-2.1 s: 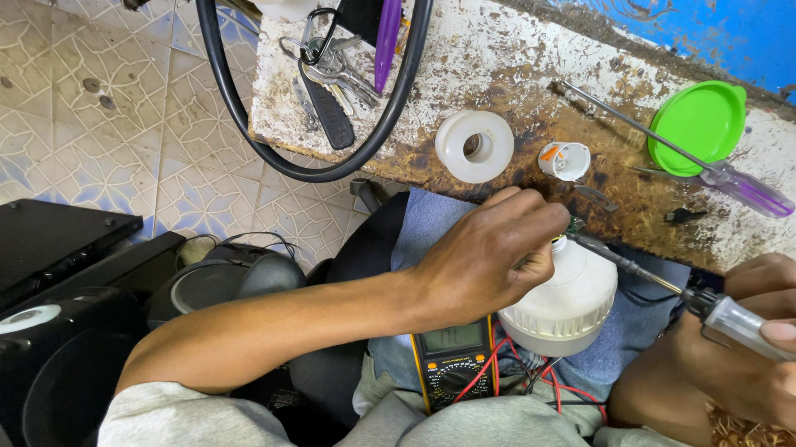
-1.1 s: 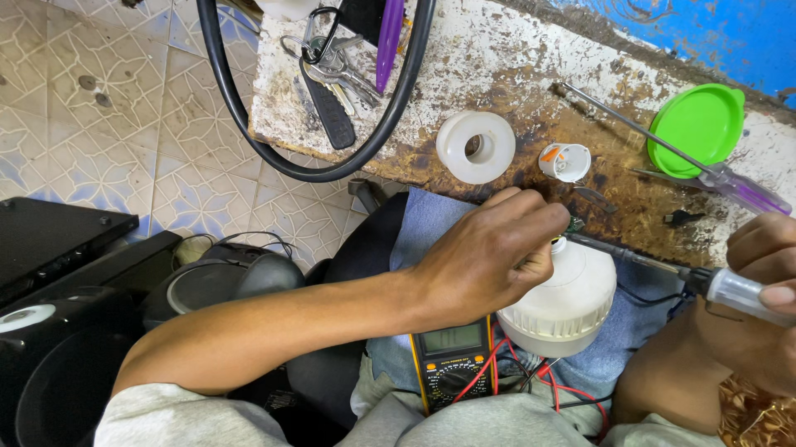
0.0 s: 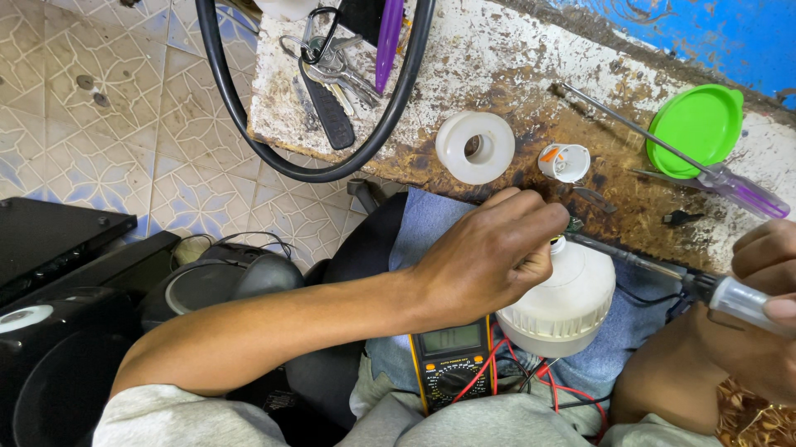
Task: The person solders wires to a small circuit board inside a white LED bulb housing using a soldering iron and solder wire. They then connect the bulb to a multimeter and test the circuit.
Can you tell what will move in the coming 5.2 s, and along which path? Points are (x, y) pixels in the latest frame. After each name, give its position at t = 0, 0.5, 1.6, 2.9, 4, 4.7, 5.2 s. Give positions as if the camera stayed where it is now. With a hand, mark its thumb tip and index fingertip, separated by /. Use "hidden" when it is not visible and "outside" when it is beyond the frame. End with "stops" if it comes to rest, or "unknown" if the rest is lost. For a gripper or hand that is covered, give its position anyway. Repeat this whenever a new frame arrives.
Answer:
left hand: (527, 246)/(538, 245) (538, 239)/(538, 246) (549, 239)/(547, 253) (551, 239)/(548, 251) (557, 241)/(554, 253) (582, 246)/(564, 245) (579, 244)/(564, 248)
right hand: (783, 351)/(760, 315) outside/(786, 277) (757, 286)/(784, 246) (754, 287)/(784, 244) (751, 287)/(779, 244) stops

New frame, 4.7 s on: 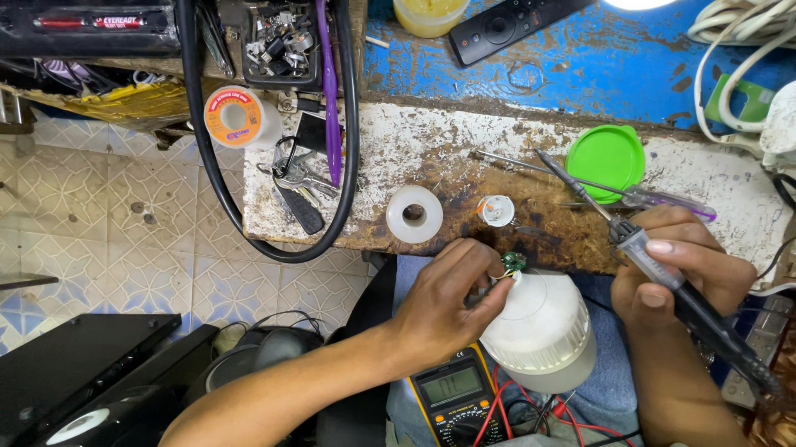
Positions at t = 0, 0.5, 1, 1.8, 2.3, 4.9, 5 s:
white solder wire spool: (414, 214) (414, 214) (414, 214) (454, 260) (455, 289) (421, 235) (421, 235)
small green circuit board with wires: (512, 262) (512, 262) (515, 236) stops
left hand: (512, 281)/(495, 283) (506, 280)/(494, 285) (504, 276)/(501, 257) (449, 250)/(465, 221) (485, 283)/(482, 248) (521, 268)/(508, 260) (520, 267)/(507, 258)
right hand: (652, 294)/(673, 250) (654, 291)/(673, 250) (663, 292)/(684, 247) (754, 290)/(705, 268) (756, 274)/(709, 265) (747, 265)/(726, 263) (742, 263)/(725, 263)

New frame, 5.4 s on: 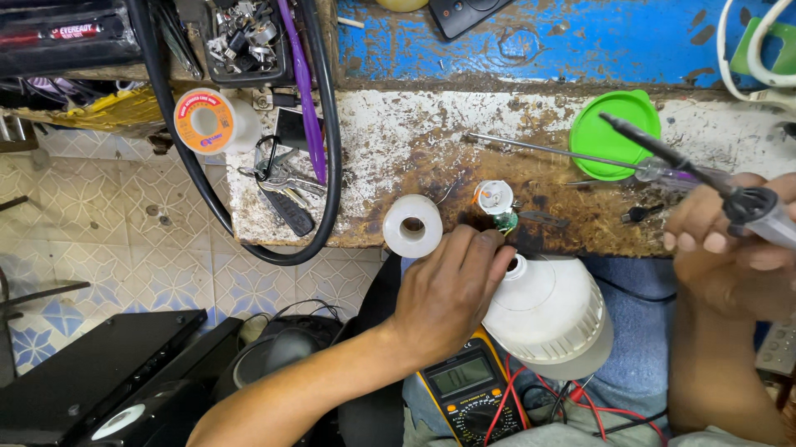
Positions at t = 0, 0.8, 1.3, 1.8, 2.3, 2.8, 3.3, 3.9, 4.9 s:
small green circuit board with wires: (506, 220) (517, 231) stops
left hand: (513, 252)/(495, 241) (495, 254)/(502, 246) (493, 256)/(503, 244) stops
right hand: (760, 252)/(729, 243) (746, 268)/(728, 265) (720, 266)/(729, 257) (719, 254)/(725, 246) (741, 267)/(734, 259) (726, 266)/(723, 256) (688, 269)/(727, 287) (726, 322)/(723, 288) (732, 322)/(729, 286)

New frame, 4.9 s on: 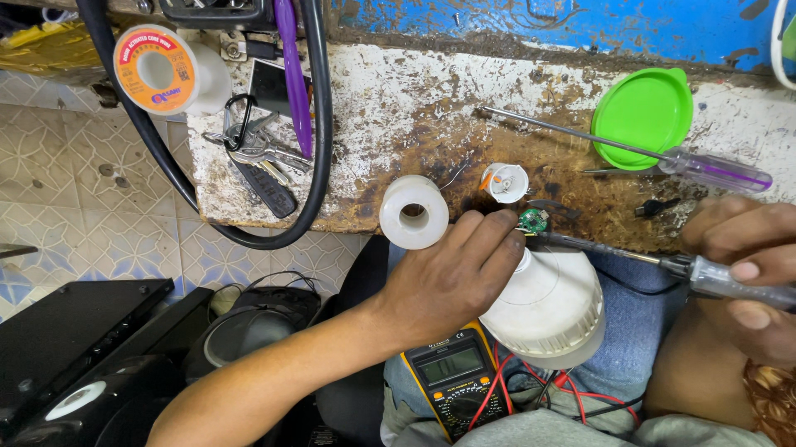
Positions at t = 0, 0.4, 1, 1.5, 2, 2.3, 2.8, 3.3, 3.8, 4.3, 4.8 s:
right hand: (744, 318)/(744, 282) (750, 315)/(746, 283) (758, 316)/(747, 286) (758, 321)/(747, 290) (744, 324)/(739, 289) (742, 320)/(734, 286) (739, 323)/(730, 286) (739, 326)/(732, 291) (739, 326)/(731, 293) stops

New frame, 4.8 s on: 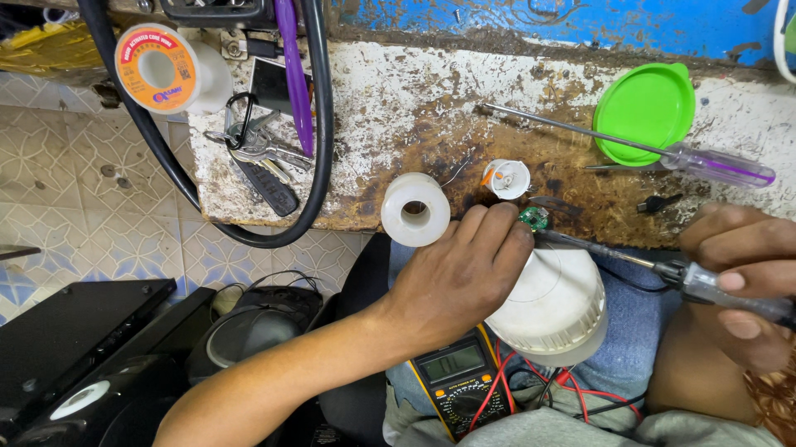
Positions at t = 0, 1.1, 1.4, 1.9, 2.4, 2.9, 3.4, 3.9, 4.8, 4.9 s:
small green circuit board with wires: (534, 219) (533, 219) (535, 218) (535, 220) (533, 220) (535, 220) (539, 218) (539, 220) (546, 222) (553, 227)
left hand: (510, 238)/(513, 244) (509, 236)/(513, 242) (510, 234)/(514, 242) (508, 235)/(512, 244) (508, 238)/(513, 245) (510, 239)/(515, 240) (512, 240)/(521, 233) (514, 238)/(519, 236) (530, 246)/(526, 235) (539, 251)/(533, 238)
right hand: (735, 323)/(727, 290) (731, 324)/(723, 295) (749, 331)/(739, 295) (733, 322)/(726, 289) (746, 323)/(736, 290) (754, 316)/(752, 289) (767, 317)/(757, 284) (773, 314)/(759, 283) (614, 235)/(584, 222) (578, 236)/(558, 216)

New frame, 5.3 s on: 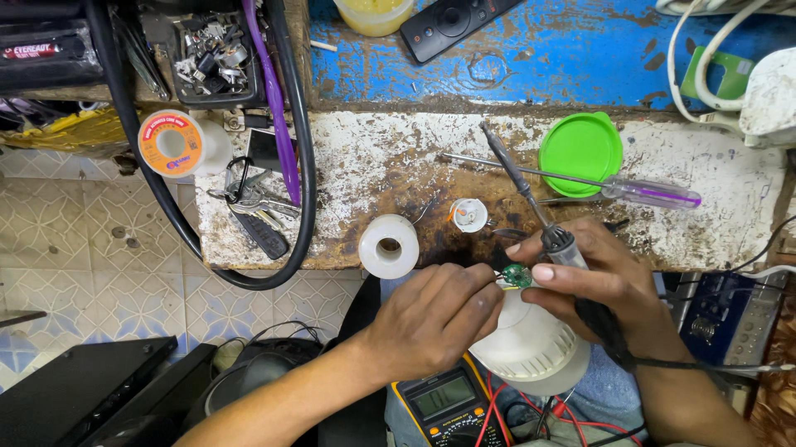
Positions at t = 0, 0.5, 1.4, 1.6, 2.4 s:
small green circuit board with wires: (516, 276) (518, 282) (521, 287) (519, 285) (524, 291)
right hand: (519, 296)/(541, 273) (519, 299)/(535, 281) (519, 304)/(533, 290) (524, 304)/(532, 288) (530, 306)/(541, 292)

